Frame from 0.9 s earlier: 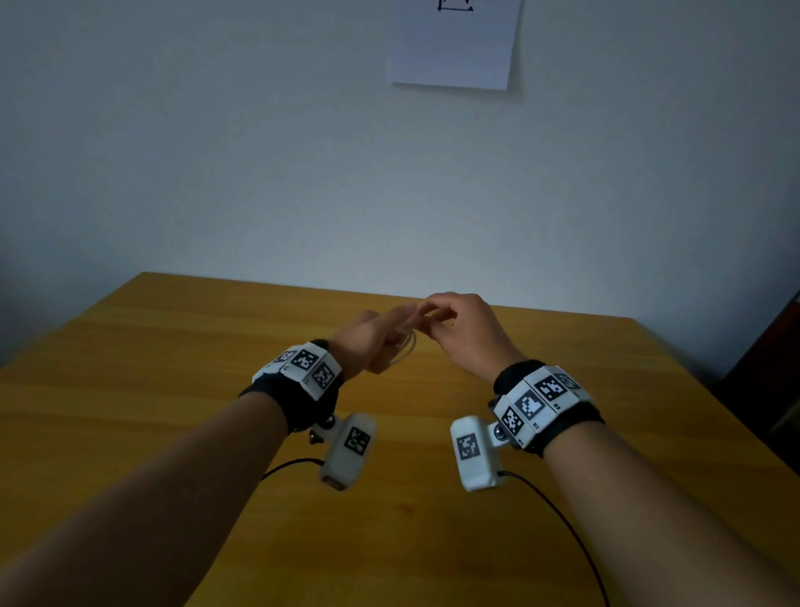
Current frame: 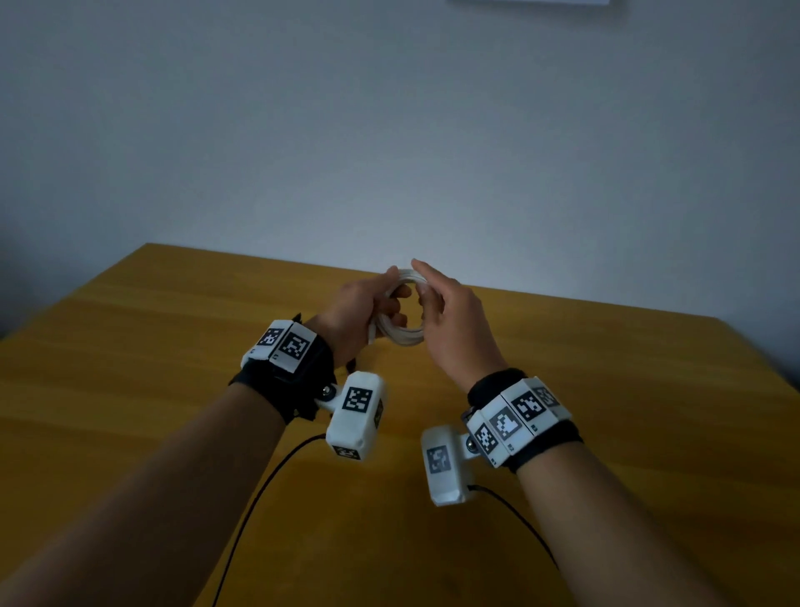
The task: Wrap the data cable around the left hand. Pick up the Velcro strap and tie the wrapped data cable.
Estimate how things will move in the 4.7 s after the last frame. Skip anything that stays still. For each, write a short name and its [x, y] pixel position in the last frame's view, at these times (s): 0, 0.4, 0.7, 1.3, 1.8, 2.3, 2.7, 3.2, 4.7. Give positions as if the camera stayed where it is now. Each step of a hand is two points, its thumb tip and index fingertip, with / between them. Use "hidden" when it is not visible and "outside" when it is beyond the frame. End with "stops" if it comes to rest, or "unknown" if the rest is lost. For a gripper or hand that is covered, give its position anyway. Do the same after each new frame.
white coiled data cable: [402, 307] [371, 299] [327, 284] [354, 286] [420, 303] [440, 315] [443, 313] [455, 320] [466, 318]
black Velcro strap: [351, 365] [351, 365] [351, 365] [395, 325] [477, 302] [488, 285] [485, 275] [480, 279] [471, 299]
left hand: [396, 267]/[411, 297] [354, 268]/[363, 294] [312, 254]/[321, 277] [336, 260]/[346, 283] [405, 284]/[414, 300] [426, 288]/[429, 308] [432, 284]/[435, 307] [447, 289]/[447, 312] [455, 291]/[457, 276]
right hand: [423, 285]/[416, 255] [383, 280]/[385, 267] [378, 304]/[364, 310] [391, 313]/[397, 319] [492, 304]/[481, 296] [496, 290]/[486, 276] [494, 283]/[494, 272] [488, 280]/[490, 271] [459, 292]/[461, 279]

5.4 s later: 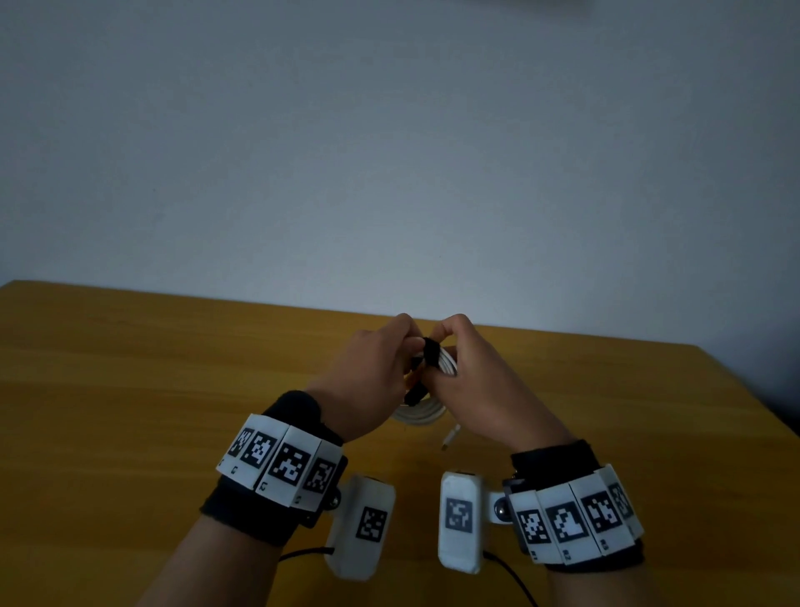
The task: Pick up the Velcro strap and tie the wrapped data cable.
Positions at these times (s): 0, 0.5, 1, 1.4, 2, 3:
white coiled data cable: [422, 388] [421, 395] [417, 395] [413, 392] [408, 380] [423, 375]
black Velcro strap: [428, 360] [433, 358] [435, 353] [423, 349] [399, 341] [424, 337]
left hand: [418, 338]/[419, 354] [417, 345]/[423, 362] [412, 348]/[413, 362] [404, 351]/[408, 361] [393, 341]/[398, 344] [421, 332]/[414, 340]
right hand: [420, 363]/[425, 345] [435, 342]/[430, 377] [450, 334]/[453, 310] [422, 339]/[424, 321] [414, 345]/[411, 337] [423, 348]/[416, 315]

